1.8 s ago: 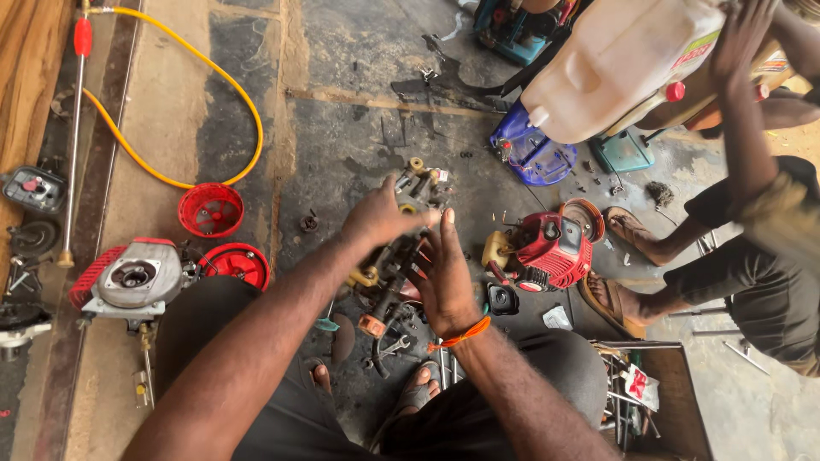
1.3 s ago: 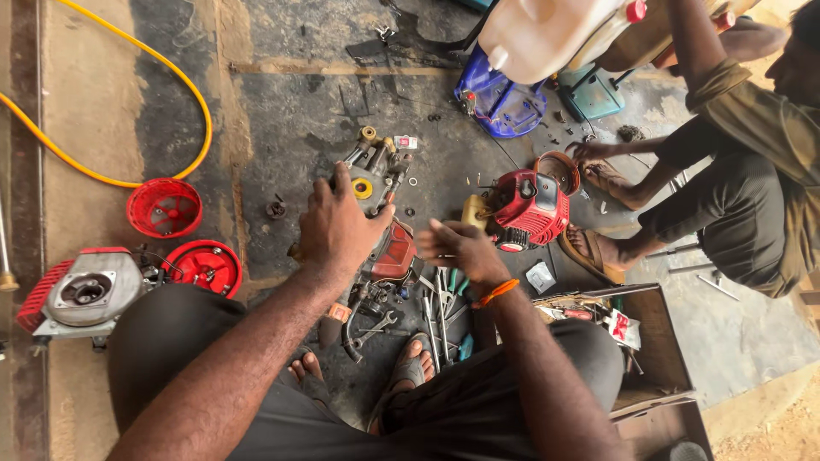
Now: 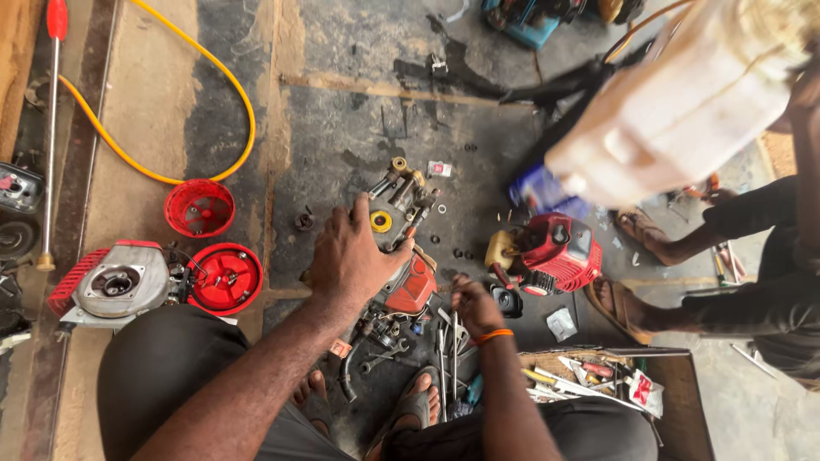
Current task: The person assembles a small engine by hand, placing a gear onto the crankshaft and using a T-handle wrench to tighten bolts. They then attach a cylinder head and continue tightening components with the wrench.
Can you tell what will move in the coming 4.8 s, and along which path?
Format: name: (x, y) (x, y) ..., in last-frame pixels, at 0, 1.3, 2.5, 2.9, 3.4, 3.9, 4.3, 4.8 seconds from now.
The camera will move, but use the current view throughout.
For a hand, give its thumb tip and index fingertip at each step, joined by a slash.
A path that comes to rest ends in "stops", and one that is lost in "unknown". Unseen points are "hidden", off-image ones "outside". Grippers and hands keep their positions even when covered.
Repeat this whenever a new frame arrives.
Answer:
right hand: (460, 278)/(452, 276) (414, 265)/(415, 256) (412, 264)/(410, 258) (412, 265)/(410, 257) (413, 265)/(411, 255) (413, 266)/(411, 258) (438, 261)/(436, 244) (422, 281)/(411, 270)

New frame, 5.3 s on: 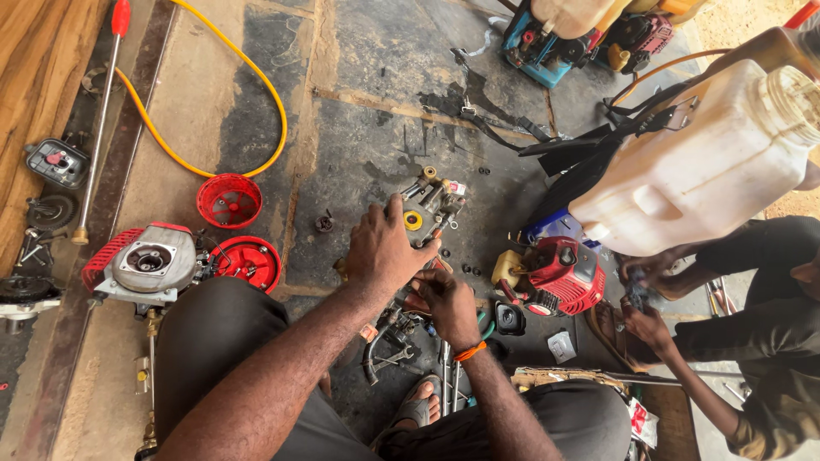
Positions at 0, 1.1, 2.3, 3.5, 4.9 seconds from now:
left hand: (435, 244)/(390, 195) (433, 245)/(392, 199) (444, 253)/(419, 199) (425, 255)/(431, 190) (444, 273)/(439, 201)
right hand: (416, 284)/(414, 279) (405, 289)/(416, 281) (585, 354)/(583, 348) (453, 457)/(462, 442) (668, 386)/(690, 381)

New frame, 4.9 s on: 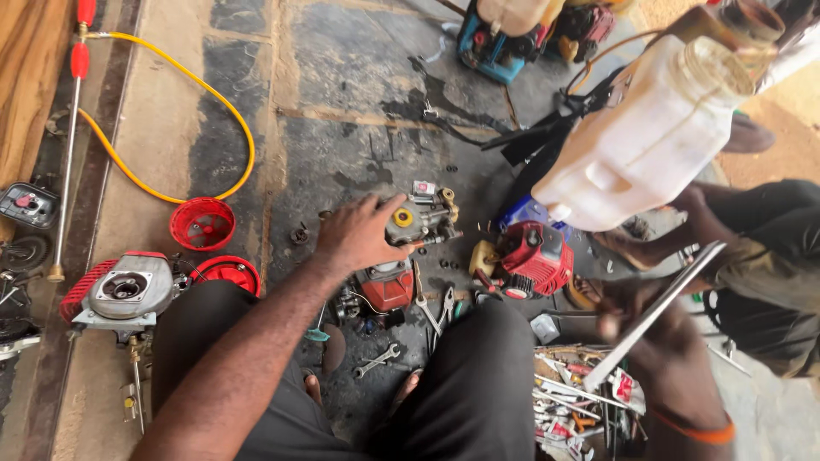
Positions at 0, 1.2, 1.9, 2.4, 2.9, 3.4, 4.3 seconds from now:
metal T-handle wrench: (647, 320) (489, 217) (474, 217) (497, 218) (510, 213) (497, 210) (496, 216)
left hand: (412, 259)/(401, 194) (420, 252)/(405, 191) (418, 255)/(407, 198) (425, 257)/(418, 203) (429, 255)/(420, 197) (422, 255)/(414, 197) (419, 254)/(410, 196)
right hand: (611, 327)/(632, 321) (558, 149)/(517, 173) (551, 133)/(527, 143) (569, 163)/(538, 145) (566, 145)/(529, 114) (577, 138)/(535, 123) (498, 165)/(464, 197)

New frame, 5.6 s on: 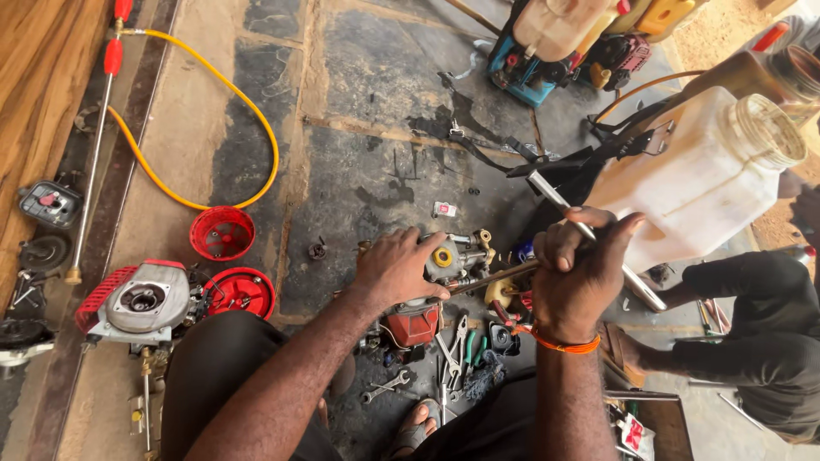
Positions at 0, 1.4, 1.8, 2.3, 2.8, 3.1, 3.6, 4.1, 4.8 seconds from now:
metal T-handle wrench: (532, 266) (539, 268) (571, 279) (521, 293) (515, 288) (520, 292) (496, 282) (512, 274) (504, 286)
left hand: (447, 303)/(441, 231) (453, 307)/(446, 233) (456, 303)/(446, 234) (458, 298)/(446, 237) stops
right hand: (644, 226)/(578, 220) (582, 203)/(580, 238) (701, 238)/(647, 206) (653, 265)/(564, 227) (630, 251)/(558, 222) (517, 253)/(532, 256) (526, 237)/(528, 200) (571, 233)/(531, 199) (572, 228)/(515, 187)

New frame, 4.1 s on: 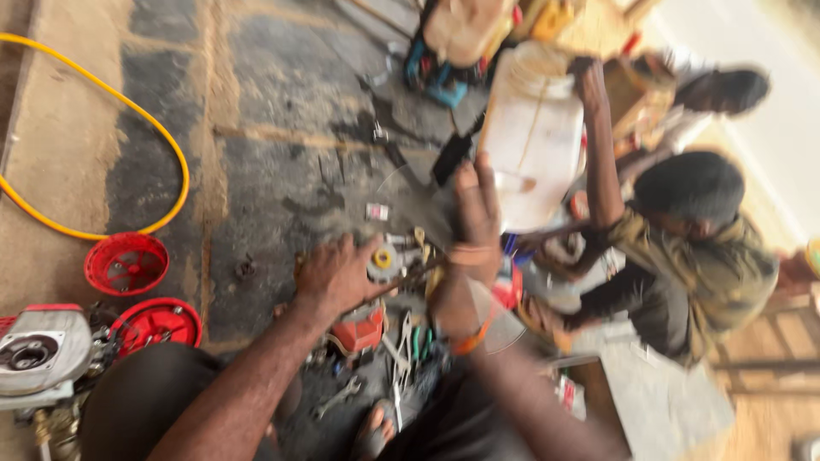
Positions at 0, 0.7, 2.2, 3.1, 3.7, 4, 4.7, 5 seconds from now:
small engine and pump assembly with yellow cap: (370, 279) (366, 280) (361, 274) (351, 281) (363, 278) stops
metal T-handle wrench: (429, 265) (423, 278) (397, 262) (410, 259) (402, 273) (413, 271) (434, 267) (430, 273)
left hand: (397, 298)/(375, 238) (396, 293)/(376, 237) (389, 287)/(368, 229) (378, 293)/(360, 234) (391, 290)/(371, 232) stops
right hand: (476, 217)/(440, 188) (476, 213)/(424, 178) (436, 190)/(403, 230) (442, 194)/(455, 167) (441, 192)/(459, 234) (458, 187)/(471, 224) (534, 216)/(467, 182) (512, 223)/(470, 188)

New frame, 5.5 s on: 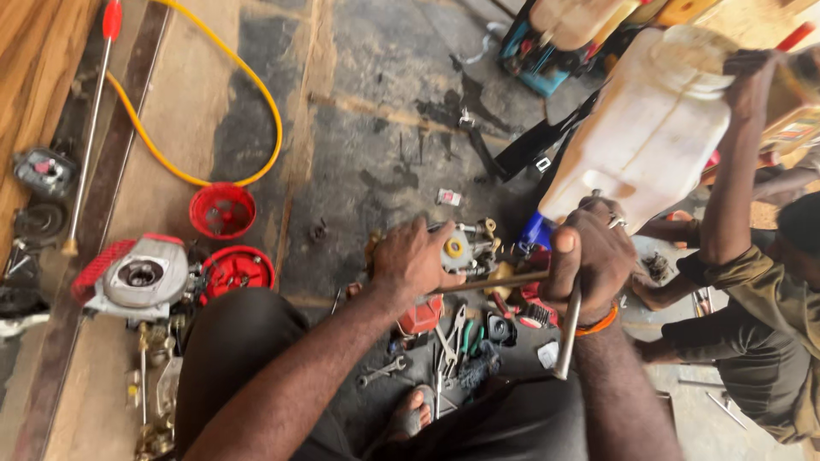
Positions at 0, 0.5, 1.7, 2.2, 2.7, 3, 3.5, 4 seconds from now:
small engine and pump assembly with yellow cap: (436, 265) (436, 263) (400, 313) (408, 334) (410, 334) (423, 316) stops
metal T-handle wrench: (525, 278) (553, 296) (460, 373) (456, 374) (462, 369) (507, 338) (488, 301) (690, 340)
left hand: (462, 285)/(448, 222) (462, 288)/(444, 211) (412, 300)/(350, 276) (401, 374)/(431, 283) (375, 354)/(445, 301) (397, 353)/(441, 277) (412, 357)/(422, 269) (430, 346)/(417, 269)
right hand: (568, 226)/(565, 249) (683, 273)/(603, 251) (412, 370)/(444, 336) (429, 394)/(451, 331) (434, 388)/(455, 346) (470, 361)/(483, 322) (464, 315)/(464, 294) outside/(779, 314)

